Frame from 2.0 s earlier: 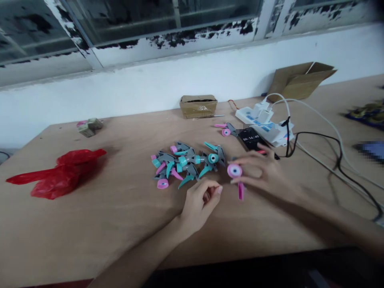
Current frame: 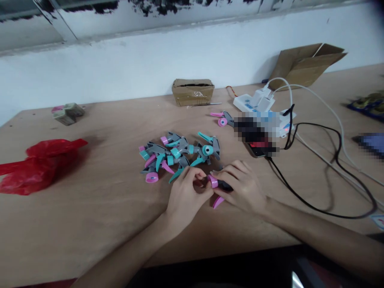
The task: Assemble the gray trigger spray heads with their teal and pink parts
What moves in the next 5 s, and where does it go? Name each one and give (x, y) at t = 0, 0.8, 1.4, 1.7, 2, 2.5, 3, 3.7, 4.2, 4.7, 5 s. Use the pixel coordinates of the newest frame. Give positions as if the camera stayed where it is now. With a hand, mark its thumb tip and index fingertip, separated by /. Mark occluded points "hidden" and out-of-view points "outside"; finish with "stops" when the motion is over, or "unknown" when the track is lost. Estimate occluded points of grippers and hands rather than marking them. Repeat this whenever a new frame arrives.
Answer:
gray and pink spray head: (220, 186) (222, 174) (222, 179) (223, 179) (225, 182) (222, 185) (223, 187) (223, 167) (200, 133) (209, 129) (209, 129)
gray and pink spray head: (225, 119) (225, 119) (225, 119) (225, 119) (225, 119) (225, 119) (225, 119) (225, 119) (225, 119) (229, 121) (232, 123)
white gasket disc: hidden (208, 170) (215, 178) (215, 178) hidden hidden hidden (220, 162) hidden hidden hidden
left hand: (209, 185)/(208, 181) (201, 173)/(204, 178) (208, 182)/(208, 181) (210, 182)/(210, 180) (213, 185)/(212, 184) (210, 188)/(210, 187) (212, 191)/(209, 191) (206, 182)/(209, 181) (196, 179)/(207, 182) (206, 184)/(209, 186) (207, 185)/(209, 187)
right hand: (214, 185)/(212, 180) (216, 182)/(217, 168) (216, 190)/(213, 172) (215, 189)/(214, 173) (215, 188)/(213, 175) (214, 189)/(213, 179) (215, 205)/(213, 187) (217, 175)/(216, 159) (196, 133)/(195, 126) unknown

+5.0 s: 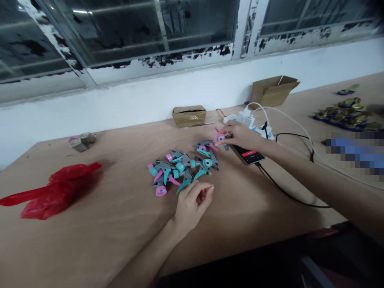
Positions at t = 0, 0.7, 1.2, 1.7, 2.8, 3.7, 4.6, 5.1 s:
gray and pink spray head: (223, 138) (231, 182) (214, 184) (219, 195) (218, 194) (219, 193) (218, 181) (217, 185)
left hand: (210, 190)/(212, 192) (212, 190)/(213, 188) (216, 191)/(212, 185) (213, 202)/(212, 196) (211, 200)/(213, 195) (211, 197)/(210, 192) (207, 181)/(212, 184) (211, 187)/(209, 189)
right hand: (219, 146)/(220, 141) (227, 196)/(220, 179) (212, 193)/(211, 181) (213, 206)/(216, 197) (214, 198)/(216, 196) (215, 195)/(215, 193) (215, 190)/(216, 179) (214, 197)/(214, 183)

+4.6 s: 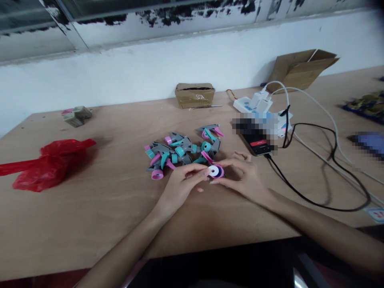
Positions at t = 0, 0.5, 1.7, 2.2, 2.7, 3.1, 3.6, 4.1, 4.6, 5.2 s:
gray and pink spray head: (219, 171) (218, 175) (223, 168) (227, 140) hidden hidden hidden (240, 148) stops
gray and teal spray head: (185, 158) (185, 158) (185, 158) (185, 158) (202, 159) (207, 158) (210, 161) (224, 206) (218, 196) (213, 182)
gray and pink spray head: (157, 167) (157, 167) (157, 167) (156, 168) (170, 158) (180, 151) stops
pile of teal and pink spray heads: (182, 149) (182, 149) (182, 149) (185, 151) (198, 143) (200, 140) (201, 140) (206, 140) stops
white gasket disc: (212, 170) (215, 176) (221, 170) hidden hidden hidden hidden hidden hidden hidden
left hand: (207, 170)/(212, 173) (211, 177)/(208, 179) (210, 178)/(214, 177) (154, 167)/(138, 149) (189, 144)/(177, 130) (179, 146)/(176, 137) (195, 166)/(194, 166) (209, 217)/(206, 212) (201, 179)/(201, 179) (206, 181)/(204, 181)
right hand: (214, 180)/(217, 168) (212, 188)/(214, 173) (217, 182)/(219, 170) (213, 155)/(215, 134) (211, 138)/(208, 127) (216, 162)/(218, 134) (216, 162)/(223, 135) (211, 199)/(214, 183) (208, 194)/(206, 181) (208, 191)/(207, 177)

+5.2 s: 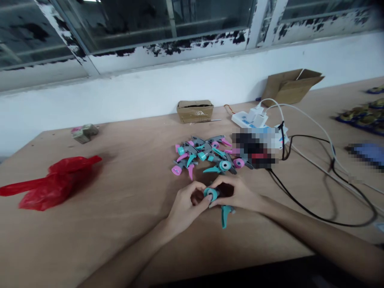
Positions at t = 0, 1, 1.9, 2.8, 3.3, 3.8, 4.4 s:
white gasket disc: hidden hidden hidden (202, 183) (210, 193) hidden hidden
left hand: (211, 196)/(209, 195) (211, 206)/(212, 200) (208, 204)/(210, 200) (196, 183)/(197, 187) (208, 197)/(203, 195) (209, 198)/(210, 196) (208, 199)/(210, 198)
right hand: (213, 207)/(212, 192) (217, 211)/(217, 200) (216, 205)/(212, 196) (215, 199)/(214, 182) (214, 204)/(211, 187) (216, 204)/(211, 189) (213, 204)/(210, 191)

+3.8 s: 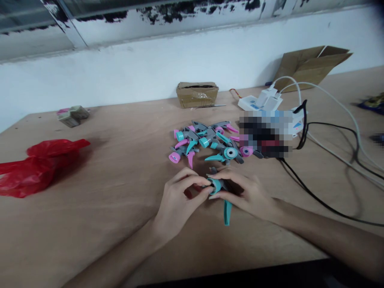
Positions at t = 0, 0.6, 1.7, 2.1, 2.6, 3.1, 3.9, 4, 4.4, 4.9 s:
gray and teal spray head: (221, 190) (220, 190) (178, 194) (167, 175) stops
gray and pink spray head: (181, 153) (181, 153) (158, 174) (126, 197) (229, 191) (225, 199) (221, 190) (221, 189) (220, 187) (224, 185)
left hand: (210, 189)/(211, 187) (209, 190)/(211, 189) (156, 181)/(154, 175) (114, 216)/(111, 198) (217, 191)/(220, 187) (215, 205)/(213, 197) (209, 196)/(210, 187) (206, 194)/(207, 191) (203, 191)/(206, 195) (204, 182)/(205, 187)
right hand: (217, 196)/(212, 179) (215, 195)/(211, 181) (170, 204)/(171, 182) (161, 174)/(159, 158) (220, 201)/(215, 184) (218, 214)/(214, 199) (213, 197)/(209, 185) (214, 195)/(210, 183) (215, 194)/(212, 182) (222, 191)/(216, 175)

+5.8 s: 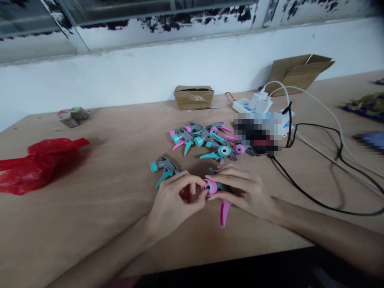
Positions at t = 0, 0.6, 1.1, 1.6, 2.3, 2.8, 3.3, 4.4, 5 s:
gray and pink spray head: (218, 190) (217, 186) (176, 164) stops
gray and teal spray head: (185, 138) (185, 138) (185, 138) (185, 137) (215, 164) (221, 185) (222, 187) (217, 191) (217, 189)
left hand: (202, 191)/(204, 189) (204, 186)/(203, 178) (168, 164)/(163, 159) (179, 143)/(172, 134) (210, 177)/(198, 171) (219, 196)/(211, 186) (211, 194)/(213, 182) (206, 196)/(210, 186) (203, 190)/(202, 185)
right hand: (215, 198)/(207, 179) (212, 194)/(207, 178) (219, 188)/(214, 167) (217, 184)/(215, 181) (219, 209)/(223, 167) (220, 190)/(216, 179) (223, 186)/(210, 177) (220, 190)/(205, 179) (213, 191)/(207, 182)

